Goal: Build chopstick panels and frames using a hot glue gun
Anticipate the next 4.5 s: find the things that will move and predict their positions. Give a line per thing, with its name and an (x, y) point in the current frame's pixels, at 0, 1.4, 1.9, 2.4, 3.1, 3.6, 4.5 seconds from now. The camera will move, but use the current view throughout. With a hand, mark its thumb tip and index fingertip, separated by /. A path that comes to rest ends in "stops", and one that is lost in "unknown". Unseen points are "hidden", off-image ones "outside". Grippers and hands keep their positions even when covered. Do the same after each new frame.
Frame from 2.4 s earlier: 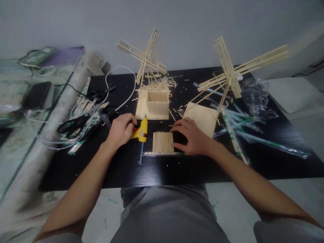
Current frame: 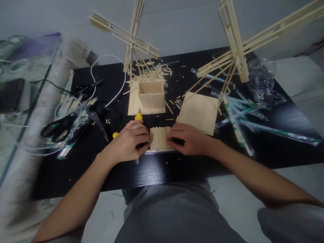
yellow hot glue gun: (138, 119) (120, 121) (125, 129) (129, 136) (130, 137) (129, 136) (127, 133)
left hand: (149, 143)/(152, 145) (123, 130)/(123, 121) unknown
right hand: (168, 141)/(168, 144) (163, 141)/(161, 139) (164, 145)/(162, 142) (165, 141)/(164, 140) (167, 132)/(167, 134) stops

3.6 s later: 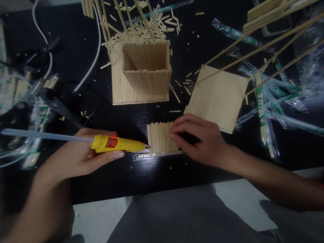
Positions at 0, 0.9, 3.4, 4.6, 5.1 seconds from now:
yellow hot glue gun: (116, 144) (113, 138) hidden hidden hidden
right hand: (174, 134)/(172, 136) (174, 135)/(172, 137) (164, 159)/(149, 136) (161, 157)/(146, 135) (161, 157)/(146, 134)

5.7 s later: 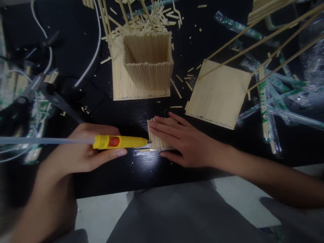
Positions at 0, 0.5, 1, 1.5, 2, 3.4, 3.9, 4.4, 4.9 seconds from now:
yellow hot glue gun: (118, 142) (119, 145) (105, 135) (93, 126) (116, 127) (112, 121) stops
right hand: (162, 152)/(148, 129) (162, 152)/(149, 129) (161, 153)/(148, 129) (161, 153)/(148, 129) (161, 154)/(146, 130) (174, 135)/(169, 138) (171, 152)/(169, 134) (170, 153)/(165, 129) (171, 150)/(166, 134)

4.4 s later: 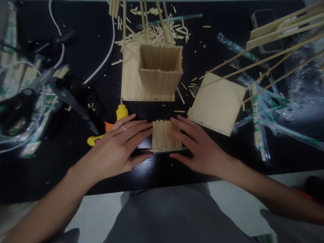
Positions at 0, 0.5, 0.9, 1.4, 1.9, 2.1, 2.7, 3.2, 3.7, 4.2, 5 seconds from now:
left hand: (151, 153)/(155, 131) (151, 153)/(155, 137) (150, 152)/(155, 139) (150, 151)/(155, 142) (150, 151)/(155, 142) (149, 151)/(155, 143) (148, 150)/(156, 142) (149, 151)/(155, 141) (151, 153)/(156, 133) (152, 151)/(157, 131) (155, 150)/(158, 130)
right hand: (171, 154)/(168, 131) (172, 152)/(169, 136) (165, 156)/(160, 145) (165, 153)/(157, 145) (167, 153)/(156, 147) (167, 152)/(156, 147) (166, 153)/(157, 147) (166, 152)/(158, 146) (167, 150)/(161, 132) (166, 149)/(159, 134) (166, 152)/(158, 144)

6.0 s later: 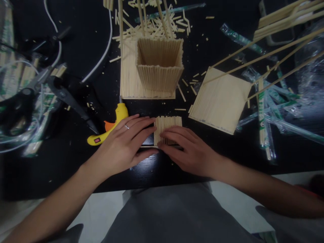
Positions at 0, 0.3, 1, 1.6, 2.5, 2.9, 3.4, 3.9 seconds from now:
left hand: (156, 150)/(158, 130) (157, 150)/(158, 129) (155, 148)/(159, 130) (153, 146)/(158, 130) stops
right hand: (168, 149)/(159, 146) (167, 149)/(157, 138) (168, 150)/(163, 150) (173, 146)/(168, 140) (174, 146)/(160, 140) (174, 145)/(159, 141) (174, 147)/(159, 140) (173, 148)/(156, 144)

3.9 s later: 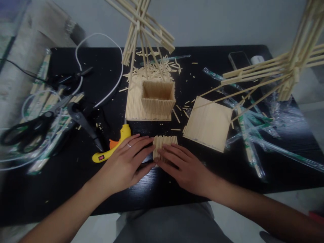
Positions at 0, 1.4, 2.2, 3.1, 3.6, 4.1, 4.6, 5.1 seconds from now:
narrow strip of glued chopstick pieces: hidden (155, 150) (151, 154) (142, 158) (147, 163) (154, 152) (156, 149) (155, 149)
left hand: (153, 162)/(157, 148) (147, 155)/(153, 151) (139, 154)/(143, 134) (145, 149)/(140, 136) (150, 155)/(145, 140) (162, 141)/(155, 138) (155, 161)/(159, 145) (153, 168)/(159, 164)
right hand: (171, 165)/(155, 161) (169, 165)/(157, 160) (168, 169)/(154, 170) (152, 185)/(153, 172) (150, 183)/(156, 178) (171, 169)/(165, 152) (172, 166)/(165, 150) (172, 164)/(165, 150)

